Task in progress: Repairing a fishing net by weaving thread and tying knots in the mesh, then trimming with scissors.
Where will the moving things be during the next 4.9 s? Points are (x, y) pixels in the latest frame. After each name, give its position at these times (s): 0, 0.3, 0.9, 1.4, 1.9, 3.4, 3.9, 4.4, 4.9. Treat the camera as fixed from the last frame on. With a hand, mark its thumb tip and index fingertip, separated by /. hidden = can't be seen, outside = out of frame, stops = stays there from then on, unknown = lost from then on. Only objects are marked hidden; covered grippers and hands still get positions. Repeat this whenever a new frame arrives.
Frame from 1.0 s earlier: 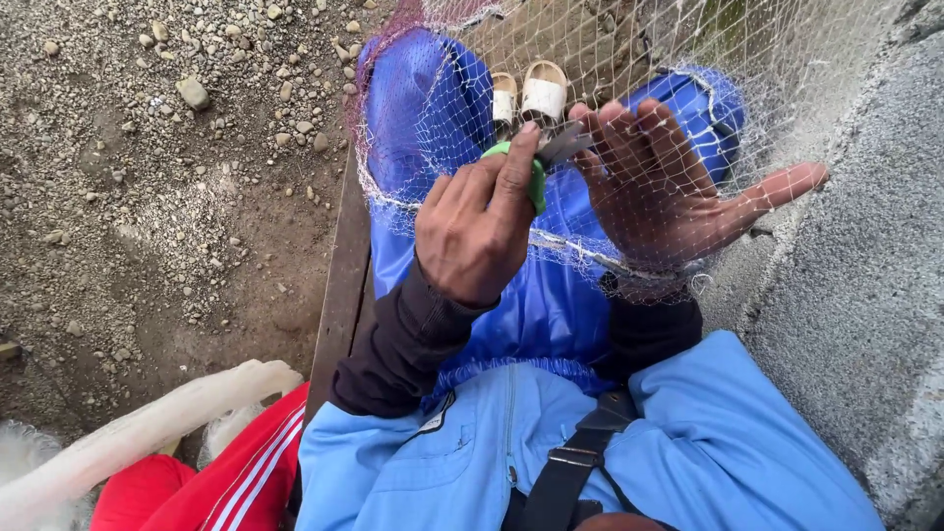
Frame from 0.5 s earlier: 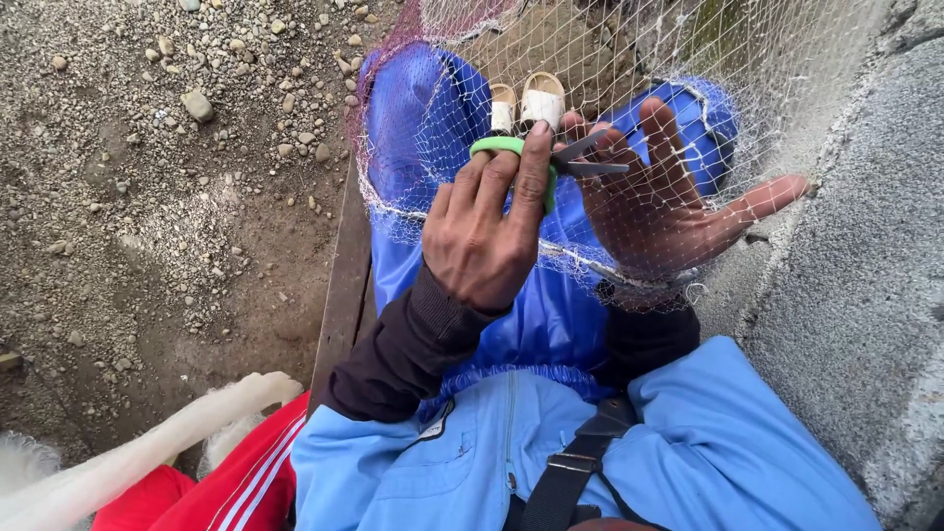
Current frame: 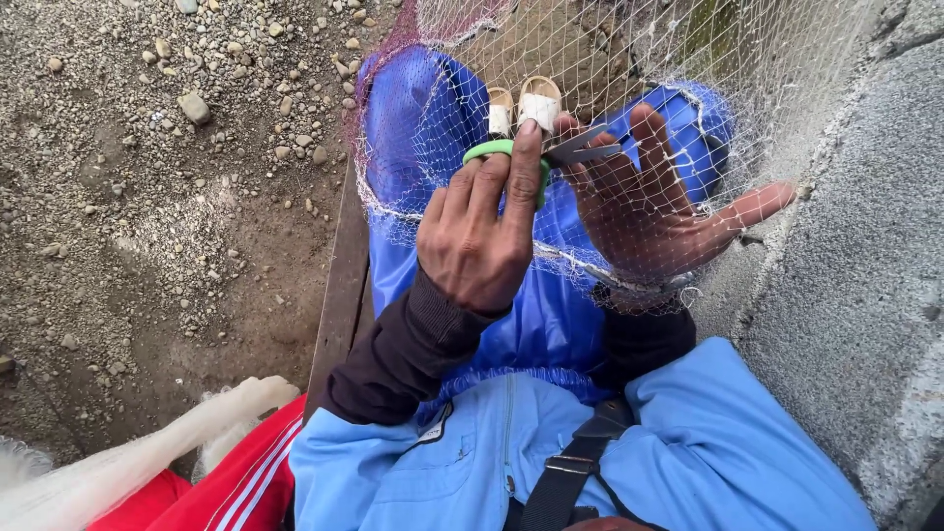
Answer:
green-handled scissors: (543, 158) (540, 156) (535, 158) (527, 162) (506, 174) (584, 159) (584, 162) (579, 167) (577, 165)
left hand: (513, 165)/(530, 131) (508, 162)/(524, 127) (528, 163)/(522, 130) (528, 172)/(515, 134) (508, 182)/(496, 140) (579, 173)/(574, 126) (588, 178)/(572, 133) (579, 175)/(570, 136) (583, 183)/(569, 133)
right hand: (789, 203)/(640, 113) (784, 205)/(638, 111) (778, 206)/(634, 112) (772, 207)/(634, 115) (784, 203)/(639, 114) (774, 201)/(628, 147) (765, 195)/(622, 154) (757, 194)/(613, 159) (753, 191)/(610, 152)

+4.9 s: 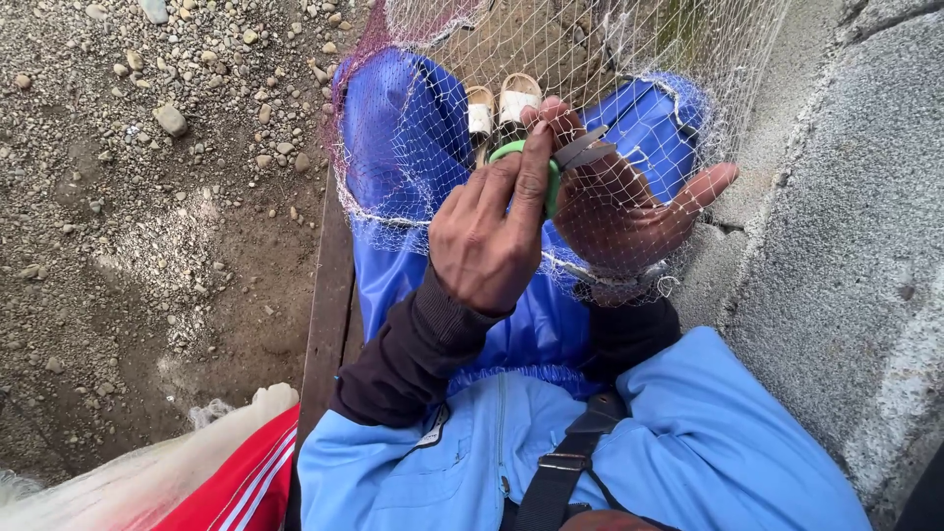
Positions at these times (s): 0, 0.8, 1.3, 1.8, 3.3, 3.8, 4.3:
green-handled scissors: (552, 161) (508, 186) (532, 206) (490, 216) (502, 233) (285, 166) (351, 200)
white and purple mesh fishing net: (563, 125) (564, 126) (569, 129) (575, 124) (610, 125) (573, 121) (535, 120)
left hand: (560, 178)/(541, 129) (522, 199)/(494, 146) (553, 229)/(531, 171) (517, 230)/(488, 175) (526, 249)/(509, 199) (310, 175)/(287, 144) (372, 210)/(344, 172)
right hand: (727, 178)/(582, 146) (747, 171)/(609, 103) (754, 173)/(626, 98) (769, 146)/(632, 73) (827, 165)/(707, 104) (767, 104)/(662, 92) (668, 82)/(643, 74)

